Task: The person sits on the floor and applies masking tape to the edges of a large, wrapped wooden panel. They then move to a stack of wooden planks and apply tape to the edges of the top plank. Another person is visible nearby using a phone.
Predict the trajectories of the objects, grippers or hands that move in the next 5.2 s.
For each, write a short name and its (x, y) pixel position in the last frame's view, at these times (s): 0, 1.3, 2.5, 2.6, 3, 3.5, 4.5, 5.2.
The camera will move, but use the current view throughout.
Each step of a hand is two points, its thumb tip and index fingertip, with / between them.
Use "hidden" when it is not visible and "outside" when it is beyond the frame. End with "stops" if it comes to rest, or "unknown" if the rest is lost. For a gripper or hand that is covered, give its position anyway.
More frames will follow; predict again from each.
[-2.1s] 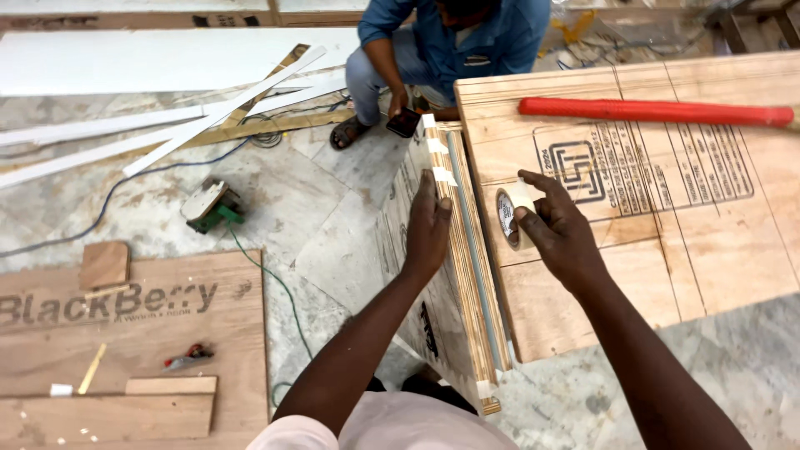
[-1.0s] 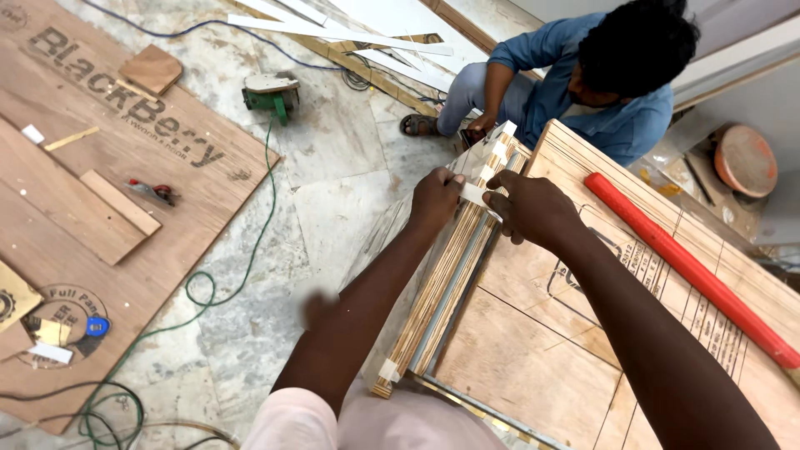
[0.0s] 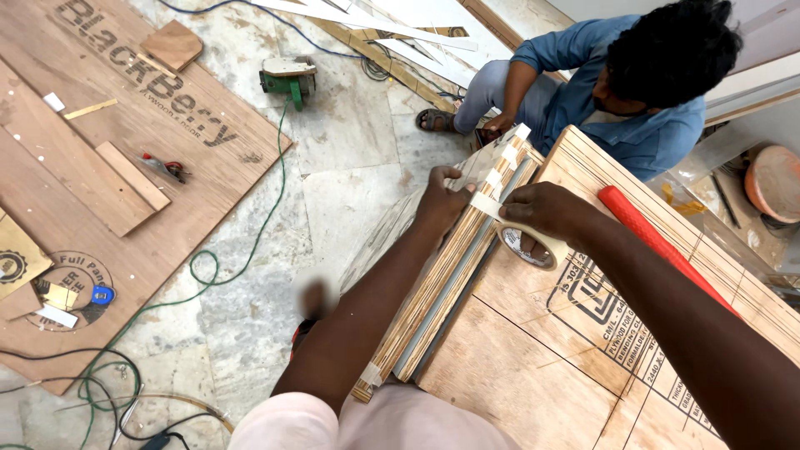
roll of masking tape: (530, 245) (530, 242) (586, 322) (580, 322) (589, 324) (711, 422) (559, 322) (489, 269)
left hand: (473, 186)/(460, 182) (480, 211)/(470, 196) (483, 201)/(472, 186) (483, 199)/(474, 183) (495, 187)/(480, 168) (523, 247)/(503, 200) (554, 314)/(536, 286) (458, 244)/(458, 244)
right hand: (501, 212)/(505, 218) (495, 218)/(498, 232) (573, 323)/(579, 309) (567, 329)/(573, 314) (576, 331)/(581, 316) (666, 410)/(688, 404) (561, 339)/(569, 282) (486, 266)/(484, 242)

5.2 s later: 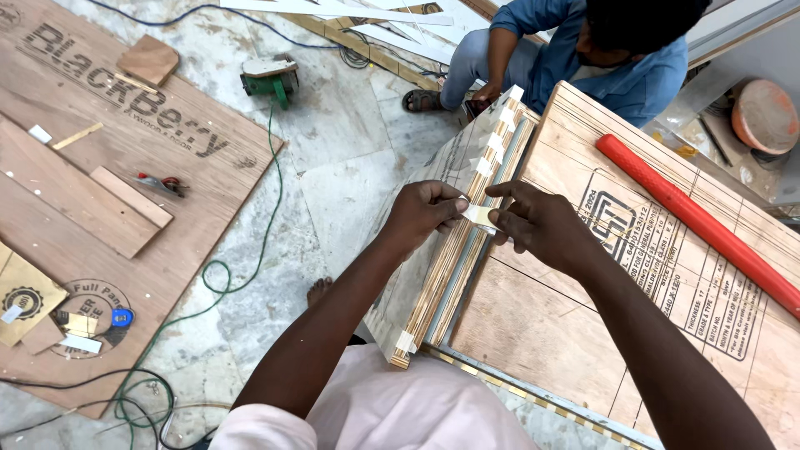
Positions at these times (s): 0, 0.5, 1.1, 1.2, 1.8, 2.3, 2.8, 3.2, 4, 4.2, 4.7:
roll of masking tape: (495, 222) (502, 219) (510, 230) (510, 230) (520, 241) (526, 243) (526, 240) (524, 235) (523, 243) (525, 243) (519, 256)
left hand: (464, 202)/(463, 203) (458, 187)/(456, 194) (453, 188)/(455, 193) (453, 188)/(455, 193) (454, 191)/(449, 193) (456, 195)/(451, 202) (460, 192)/(457, 186) (471, 204)/(452, 179) (473, 208)/(453, 184) (473, 205)/(450, 183) (467, 198)/(449, 175)
right hand: (491, 216)/(488, 196) (483, 206)/(488, 207) (479, 202)/(482, 208) (479, 200)/(481, 207) (482, 211)/(488, 223) (485, 213)/(493, 228) (486, 211)/(492, 225) (483, 209)/(489, 221) (487, 215)/(494, 210) (496, 219)/(488, 216) (480, 228)/(483, 227)

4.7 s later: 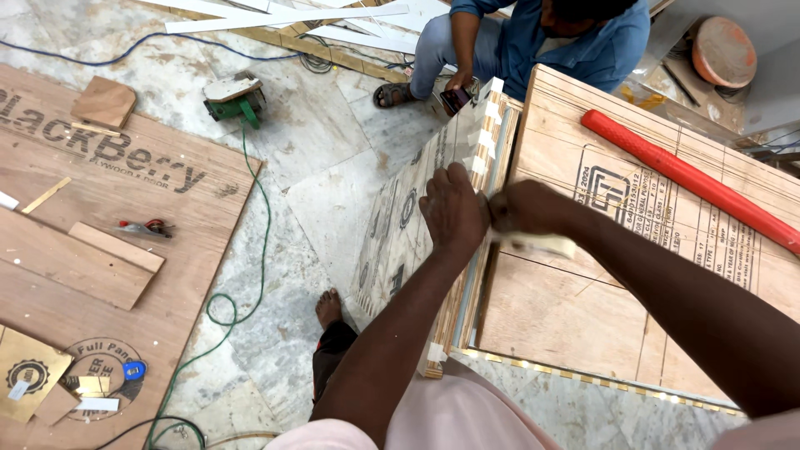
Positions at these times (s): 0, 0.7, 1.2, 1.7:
roll of masking tape: (538, 243) (550, 257) (560, 249) (512, 265)
left hand: (480, 196)/(460, 177) (456, 172)/(450, 169) (468, 190)/(450, 183) (499, 249)/(488, 248)
right hand: (496, 223)/(497, 222) (540, 230)/(536, 236) (564, 225)/(551, 221) (516, 272)/(505, 247)

